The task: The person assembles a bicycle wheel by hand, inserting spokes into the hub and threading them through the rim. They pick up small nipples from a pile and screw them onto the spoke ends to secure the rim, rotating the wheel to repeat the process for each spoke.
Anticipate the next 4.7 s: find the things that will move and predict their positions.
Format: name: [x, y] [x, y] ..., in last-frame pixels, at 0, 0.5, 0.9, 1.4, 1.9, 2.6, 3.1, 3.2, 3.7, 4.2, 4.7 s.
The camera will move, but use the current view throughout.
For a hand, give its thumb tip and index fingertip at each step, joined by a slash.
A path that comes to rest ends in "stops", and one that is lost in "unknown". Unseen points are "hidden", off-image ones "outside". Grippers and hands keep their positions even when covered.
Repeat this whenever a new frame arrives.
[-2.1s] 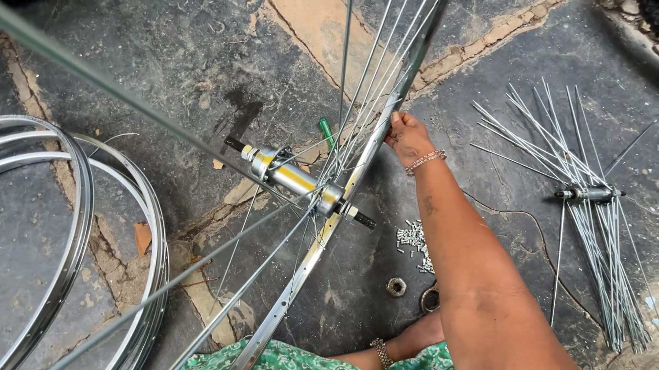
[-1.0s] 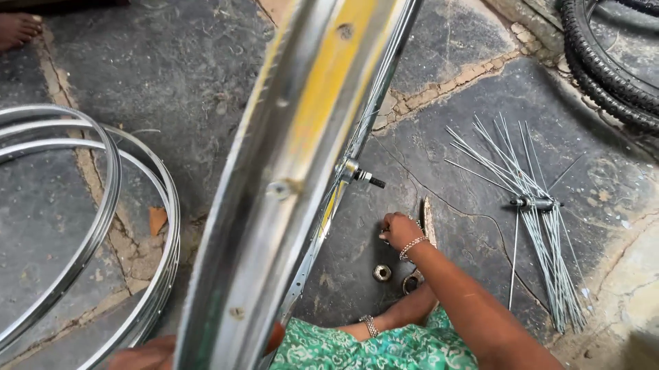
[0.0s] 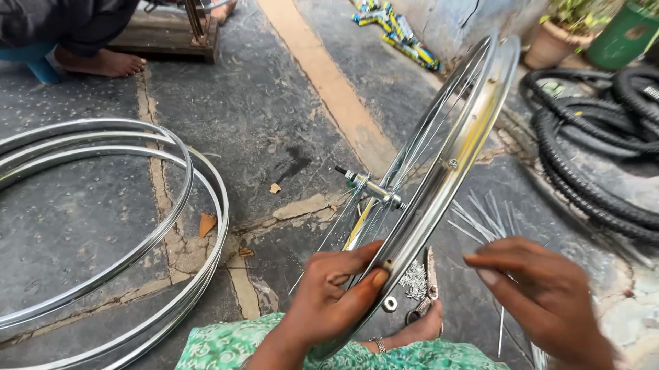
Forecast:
silver bicycle wheel with hub and spokes: [402, 195] [382, 210] [370, 206] [384, 203] [390, 197] [400, 188] [413, 178] [412, 181] [405, 186] [408, 189] [392, 186]
small silver spoke nipple: [464, 258] [383, 264] hidden hidden hidden hidden hidden hidden hidden [385, 275] [377, 258]
left hand: [387, 275]/[399, 255] [381, 279]/[392, 253] [382, 277]/[393, 251] [380, 284]/[384, 268] [376, 280]/[374, 263] [391, 264]/[386, 253] [379, 273]/[385, 262] [376, 276]/[387, 263] [364, 279]/[380, 262] [367, 285]/[377, 260] [349, 319]/[347, 271]
right hand: [486, 276]/[471, 259] [410, 278]/[394, 256] [394, 269]/[384, 235] [369, 286]/[360, 243] [370, 281]/[362, 240] [416, 242]/[408, 217] [382, 261]/[374, 244] [376, 264]/[374, 249] [370, 271]/[384, 247] [367, 270]/[387, 264] [373, 259]/[371, 237]

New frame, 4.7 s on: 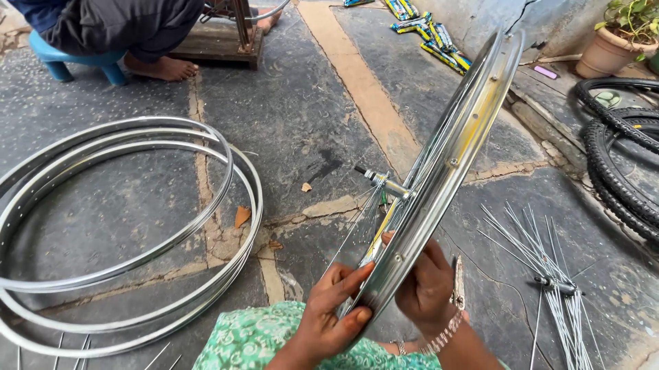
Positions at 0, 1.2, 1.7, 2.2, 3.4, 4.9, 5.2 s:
silver bicycle wheel with hub and spokes: [417, 190] [420, 192] [418, 197] [409, 200] [417, 187] [396, 208] [401, 206]
small silver spoke nipple: [398, 258] [437, 221] [437, 219] [418, 196] [448, 143] [446, 162] [448, 161]
left hand: [369, 313]/[369, 269] [371, 296]/[376, 278] [375, 297]/[382, 280] [355, 299]/[357, 296] [393, 250]/[397, 233] [401, 267]/[404, 257] [402, 276]/[400, 261]
right hand: [394, 258]/[394, 237] [426, 216]/[439, 207] [427, 218]/[426, 217] [438, 257]/[442, 255] [474, 264]/[462, 249] [397, 282]/[384, 245] [394, 278]/[384, 247]

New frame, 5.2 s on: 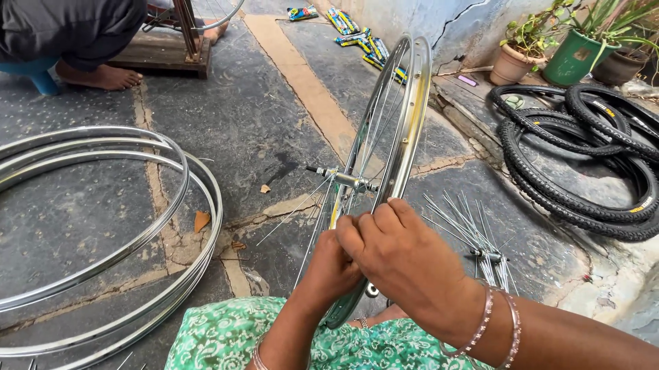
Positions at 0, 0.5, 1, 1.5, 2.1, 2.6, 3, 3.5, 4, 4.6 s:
silver bicycle wheel with hub and spokes: [369, 183] [372, 181] [376, 179] [380, 177] [381, 170] [380, 168] [381, 166] [383, 164] stops
small silver spoke nipple: [405, 140] [406, 139] [409, 137] [403, 144] [395, 145] [402, 141] [400, 144] [399, 140] [400, 134] [391, 133]
small silver spoke nipple: hidden hidden hidden hidden [352, 225] hidden hidden hidden hidden [337, 207]
left hand: [373, 247]/[371, 234] [376, 247]/[373, 232] [368, 241]/[375, 216] [361, 234]/[363, 221] [344, 235]/[340, 224] [362, 231]/[355, 219] [354, 234]/[353, 219] [343, 232]/[351, 213] [347, 230]/[352, 216] [334, 224]/[333, 201]
right hand: [368, 243]/[358, 217] [371, 242]/[369, 228] [387, 234]/[377, 214] [392, 218]/[387, 207] [357, 234]/[344, 208] [384, 199]/[349, 194] [378, 200]/[344, 197] [376, 197]/[342, 195] [376, 193]/[343, 191] [378, 191]/[350, 184]

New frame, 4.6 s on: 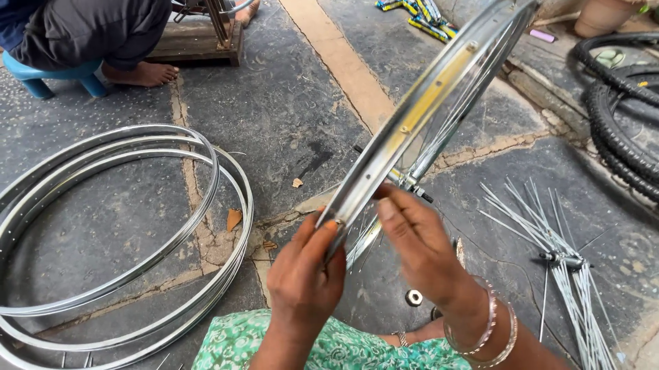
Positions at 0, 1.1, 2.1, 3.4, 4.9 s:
silver bicycle wheel with hub and spokes: [396, 164] [402, 158] [400, 161] [394, 161] [422, 144]
round metal spoke wrench: [414, 298] [414, 298] [414, 298] [412, 285] [407, 167]
small silver spoke nipple: [405, 129] [376, 102] hidden hidden [411, 115]
small silver spoke nipple: [339, 222] hidden [311, 200] [312, 198] [350, 202]
left hand: [338, 240]/[332, 217] [330, 219]/[311, 210] [321, 217]/[305, 204] [324, 215]/[305, 203] [360, 221]/[344, 206]
right hand: [386, 204]/[356, 192] [416, 305]/[423, 282] [419, 306]/[427, 280] [410, 302]/[413, 278] [378, 199]/[358, 189]

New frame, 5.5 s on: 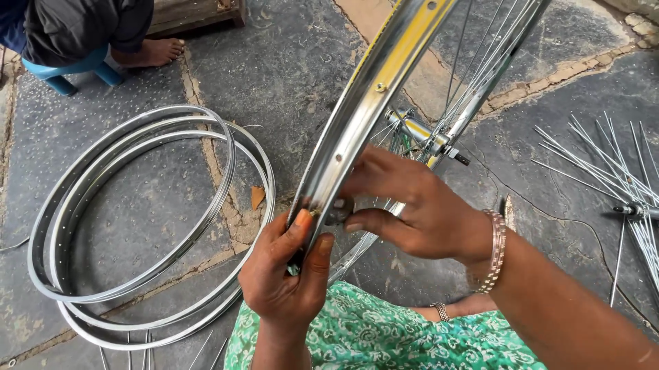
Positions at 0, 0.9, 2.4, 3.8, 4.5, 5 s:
silver bicycle wheel with hub and spokes: [402, 128] [411, 127] [414, 136] [426, 127] [432, 128] [422, 125]
round metal spoke wrench: [340, 207] [344, 216] hidden hidden [361, 215] [358, 214]
small silver spoke nipple: [380, 87] [384, 92] [417, 106] [413, 112] [405, 110] [412, 109]
small silver spoke nipple: [313, 213] hidden hidden hidden [330, 226] hidden
left hand: [327, 236]/[303, 224] [333, 241]/[311, 217] [341, 249]/[321, 217] [336, 246]/[312, 226] [333, 246]/[315, 220] [324, 243]/[304, 215]
right hand: [348, 226]/[324, 194] [314, 212]/[309, 153] [318, 214]/[313, 186] [337, 231]/[320, 194] [363, 238]/[337, 190] [364, 226]/[361, 203]

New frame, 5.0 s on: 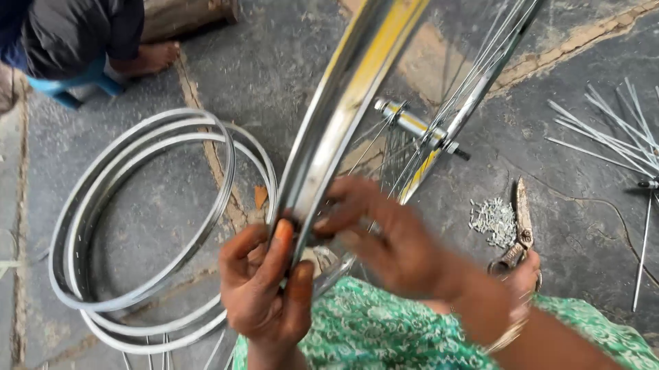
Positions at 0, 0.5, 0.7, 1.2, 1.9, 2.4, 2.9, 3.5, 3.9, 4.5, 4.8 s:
silver bicycle wheel with hub and spokes: [396, 123] [408, 124] [401, 124] [401, 125] [400, 125] [411, 133] [397, 140] [426, 153] [417, 176] [367, 166] [385, 148]
round metal spoke wrench: [332, 224] [331, 223] [330, 223] [331, 221] [330, 222] [350, 243] hidden hidden hidden [407, 310] hidden
small silver spoke nipple: [384, 107] [391, 104] [361, 103] [368, 106] [359, 105] [383, 126] [327, 158] [359, 199] [356, 164] [355, 171] [356, 179]
small silver spoke nipple: hidden hidden hidden hidden hidden hidden [305, 223] hidden hidden [325, 246] [325, 252]
left hand: [304, 253]/[280, 226] [321, 260]/[299, 231] [314, 257]/[290, 228] [311, 258]/[288, 228] [311, 257]/[289, 225] [320, 263]/[298, 231] [317, 262]/[273, 222] [360, 285]/[299, 227] [364, 284]/[292, 209] [349, 293]/[287, 226] [346, 297]/[291, 224]
right hand: [340, 235]/[334, 212] [291, 216]/[285, 184] [317, 255]/[295, 198] [337, 252]/[322, 221] [314, 244]/[298, 205] [313, 237]/[312, 220] [333, 228]/[312, 209] [444, 222]/[446, 211] [435, 253]/[435, 251] [318, 154]/[315, 145] [326, 67]/[350, 55]

